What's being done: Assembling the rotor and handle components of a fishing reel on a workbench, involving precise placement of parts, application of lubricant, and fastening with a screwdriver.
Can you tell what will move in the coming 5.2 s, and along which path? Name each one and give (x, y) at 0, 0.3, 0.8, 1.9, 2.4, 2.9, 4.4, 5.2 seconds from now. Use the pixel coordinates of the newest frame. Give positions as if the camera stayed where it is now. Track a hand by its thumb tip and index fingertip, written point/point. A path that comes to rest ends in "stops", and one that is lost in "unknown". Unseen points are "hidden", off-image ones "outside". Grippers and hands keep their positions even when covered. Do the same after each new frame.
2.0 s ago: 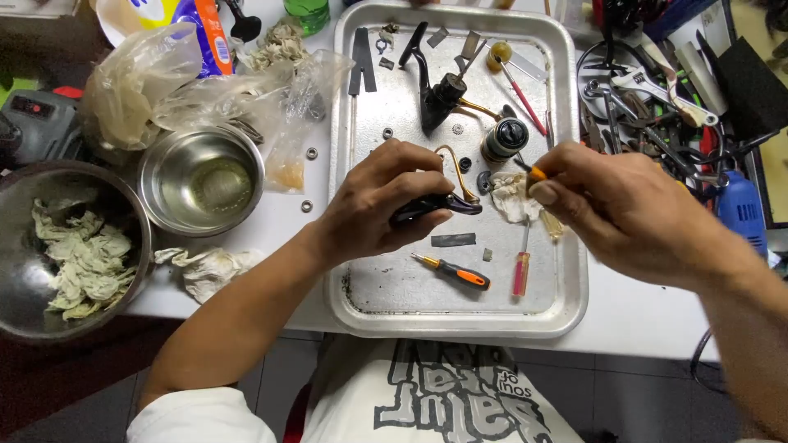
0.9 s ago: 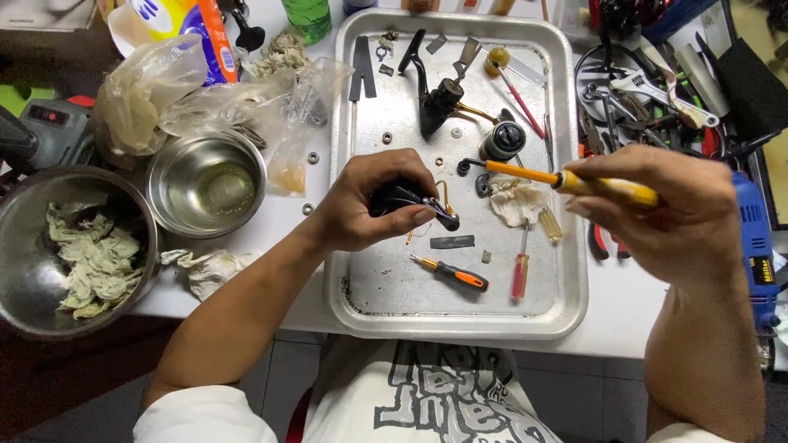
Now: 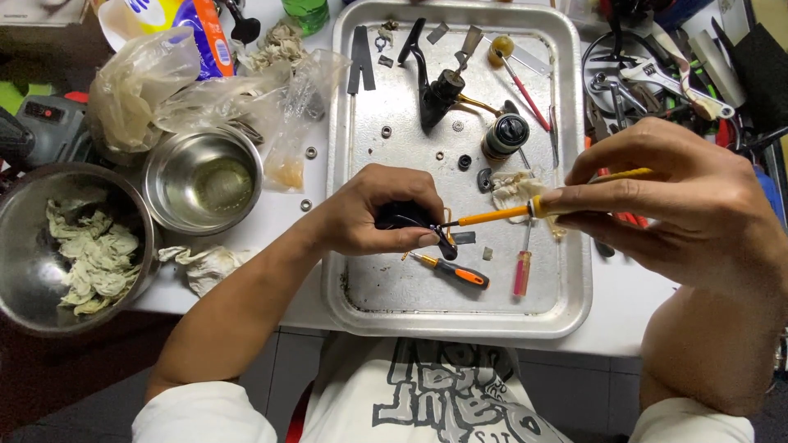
right hand: (561, 225)/(544, 197) (573, 229)/(541, 206) (565, 227)/(541, 209) (596, 224)/(590, 175) (588, 217)/(578, 181) (605, 201)/(608, 175) (609, 161)/(636, 197) (615, 190)/(614, 150)

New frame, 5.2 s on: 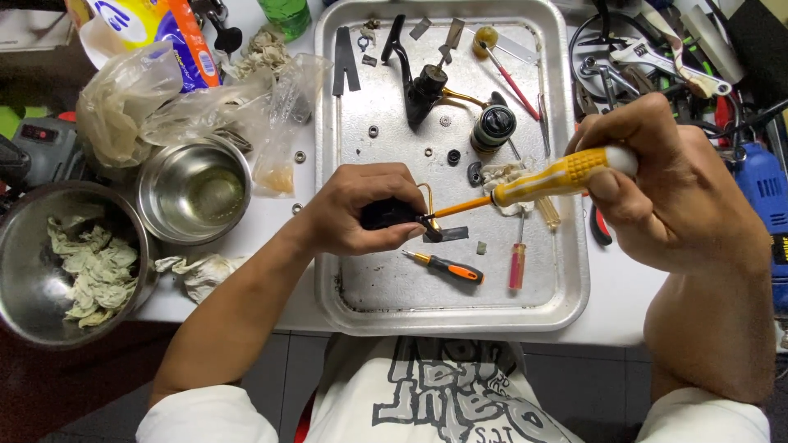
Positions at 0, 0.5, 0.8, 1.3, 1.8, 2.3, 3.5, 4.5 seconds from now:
black reel rotor with gold bail wire: (392, 215) (393, 216) (392, 216) (394, 218) (396, 219) (396, 219) (398, 208) (376, 171)
large yellow and white screwdriver: (539, 183) (538, 187) (539, 193) (540, 195) (537, 188) (539, 194) (485, 211) (480, 219)
left hand: (420, 229)/(423, 212) (422, 229)/(422, 212) (421, 230)/(424, 213) (423, 233)/(426, 215) (425, 234)/(428, 216) (424, 232)/(426, 215) (416, 213)/(416, 185) (349, 126)/(379, 112)
right hand: (596, 178)/(595, 136) (593, 179)/(588, 141) (585, 175)/(614, 193) (580, 186)/(619, 191) (581, 187)/(590, 148) (587, 190)/(577, 174) (443, 219)/(444, 195) (439, 232)/(429, 200)

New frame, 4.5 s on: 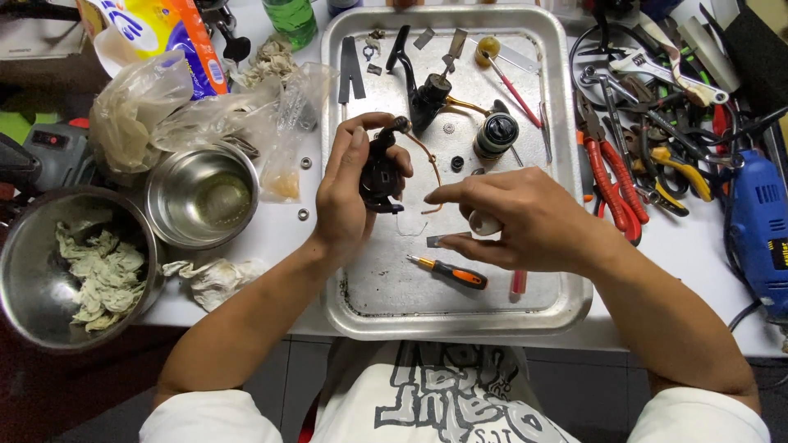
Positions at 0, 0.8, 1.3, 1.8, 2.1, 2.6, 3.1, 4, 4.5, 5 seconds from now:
black reel rotor with gold bail wire: (382, 176) (425, 185) (406, 173) (403, 179) (412, 197) (427, 211) (412, 194) (398, 180) (408, 181) (414, 192)
large yellow and white screwdriver: (484, 223) (499, 194) (515, 156) (596, 181) (595, 181) (526, 172) (545, 174) (523, 180) (509, 191) (507, 191)
small dark gray bail arm: (478, 179) (478, 179) (478, 179) (475, 181) (480, 191) (481, 181) (479, 174) (473, 186) (459, 163) (456, 163)
left hand: (356, 132)/(385, 118) (450, 214)/(441, 154) (427, 185)/(407, 147) (426, 193)/(415, 151) (433, 212)/(424, 171) (447, 230)/(447, 191) (434, 214)/(426, 180) (409, 189)/(406, 165) (403, 177)/(413, 129) (430, 226)/(444, 150)
right hand: (444, 235)/(434, 204) (460, 190)/(459, 182) (484, 171)/(487, 158) (497, 194)/(483, 174) (497, 199)/(485, 177) (485, 189)/(482, 172) (492, 174)/(477, 151) (486, 186)/(477, 171) (475, 170)/(467, 158) (473, 172)/(466, 160)

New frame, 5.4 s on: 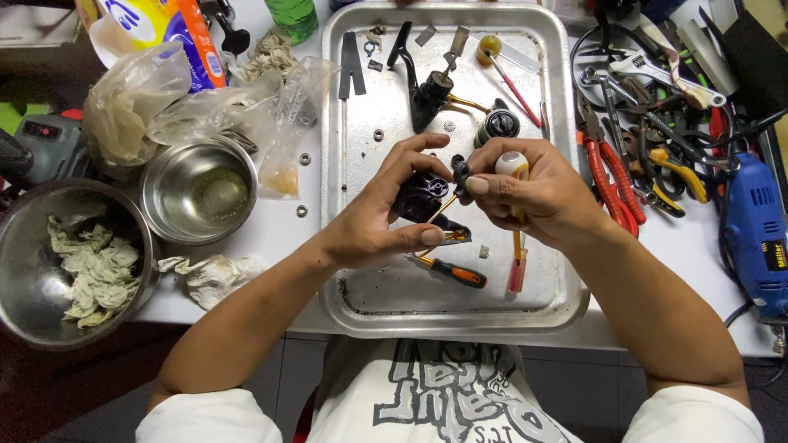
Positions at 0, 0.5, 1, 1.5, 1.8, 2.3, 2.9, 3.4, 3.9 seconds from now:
black reel rotor with gold bail wire: (421, 197) (440, 186) (437, 203) (424, 196) (433, 201) (422, 193) (434, 205) (444, 204) (444, 202)
large yellow and white screwdriver: (513, 191) (509, 195) (493, 197) (516, 191) (535, 182) (520, 186) (503, 187) (513, 180) (505, 195)
small dark gray bail arm: (461, 176) (460, 166) (445, 173) (465, 166) (482, 162) (459, 169) (465, 181) (477, 166) (469, 173)
left hand: (439, 237)/(450, 168) (424, 184)/(422, 163) (421, 182)/(418, 205) (390, 182)/(421, 140) (437, 202)/(462, 168) (433, 200)/(432, 174) (449, 215)/(434, 185) (466, 235)/(449, 171) (466, 237)/(453, 171)
right hand: (475, 184)/(472, 180) (475, 174)/(470, 167) (453, 185)/(449, 181) (479, 172)/(472, 170) (500, 165)/(485, 164) (475, 174)/(455, 155) (469, 196)/(461, 164) (480, 178)/(474, 147) (478, 180)/(469, 157)

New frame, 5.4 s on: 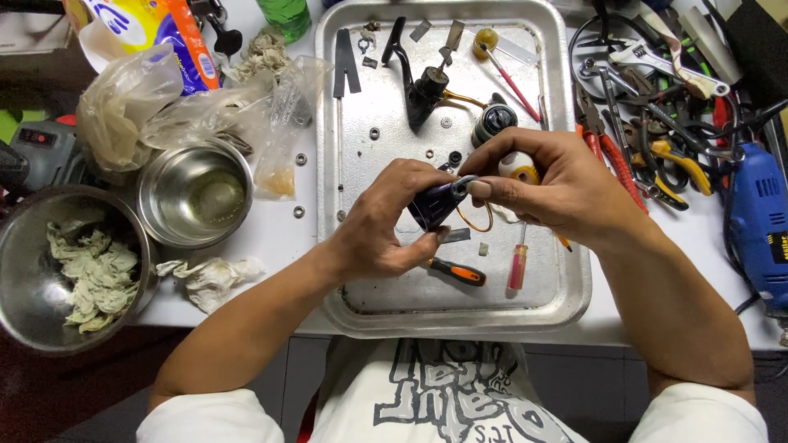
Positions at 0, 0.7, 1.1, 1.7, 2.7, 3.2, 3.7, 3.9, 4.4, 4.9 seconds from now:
black reel rotor with gold bail wire: (436, 204) (439, 211) (440, 205) (437, 207) (440, 208) (421, 196) (329, 119) (335, 116) (317, 101) (305, 95)
large yellow and white screwdriver: (526, 182) (502, 206) (512, 189) (517, 183) (518, 194) (502, 184) (525, 141) (509, 168) (559, 181) (445, 180)
small dark gray bail arm: (463, 186) (463, 193) (464, 186) (465, 189) (465, 198) (445, 190) (345, 100) (337, 89) (304, 68) (295, 61)
left hand: (444, 231)/(451, 179) (463, 244)/(459, 174) (458, 236)/(455, 175) (447, 235)/(454, 182) (447, 232)/(456, 188) (435, 203)/(438, 188) (336, 130)/(336, 111) (331, 116)/(331, 102) (299, 95)/(299, 70) (293, 91)/(287, 64)
right hand: (473, 192)/(464, 179) (473, 211)/(454, 178) (473, 196)/(461, 171) (473, 196)/(465, 180) (470, 208)/(474, 196) (455, 202)/(455, 169) (485, 139)/(490, 132) (474, 185)/(484, 156) (518, 196)/(524, 187) (356, 190)/(363, 182)

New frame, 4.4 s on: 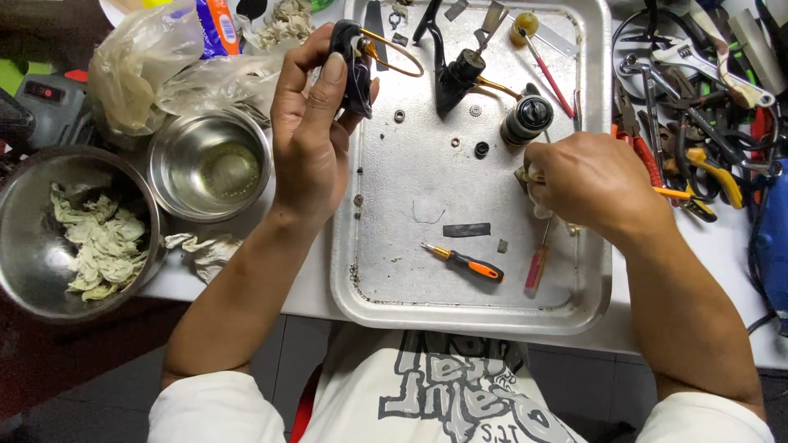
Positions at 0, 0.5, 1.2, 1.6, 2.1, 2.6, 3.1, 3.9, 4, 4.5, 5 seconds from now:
black reel rotor with gold bail wire: (355, 76) (341, 69) (356, 76) (430, 140) (425, 152) (423, 150) (428, 151) (418, 135) (412, 127) (395, 113) (395, 113)
large yellow and white screwdriver: (591, 182) (471, 171) (493, 186) (531, 197) (534, 196) (532, 188) (536, 175) (605, 179) (638, 162) (562, 175) (560, 173)
small dark gray bail arm: (343, 38) (333, 31) (354, 44) (473, 148) (475, 164) (470, 163) (474, 166) (462, 139) (455, 130) (437, 111) (437, 111)
tiny metal screw: (359, 170) (359, 170) (375, 179) (472, 173) (472, 178) (469, 176) (472, 178) hidden hidden hidden hidden
left hand: (336, 68)/(336, 41) (328, 63)/(323, 33) (347, 78)/(347, 58) (454, 170)/(454, 146) (453, 178)/(462, 155) (456, 174)/(460, 154) (462, 183)/(463, 156) (450, 161)/(450, 140) (443, 151)/(445, 129) (427, 130)/(426, 109) (427, 131)/(426, 109)
right hand: (545, 194)/(553, 186) (376, 175)/(385, 167) (392, 183)/(396, 181) (475, 185)/(482, 173) (476, 191)/(486, 177) (477, 182)/(488, 173) (485, 179)/(514, 144) (630, 120)/(607, 114) (693, 123)/(658, 111) (616, 208)/(617, 197) (609, 212)/(609, 194)

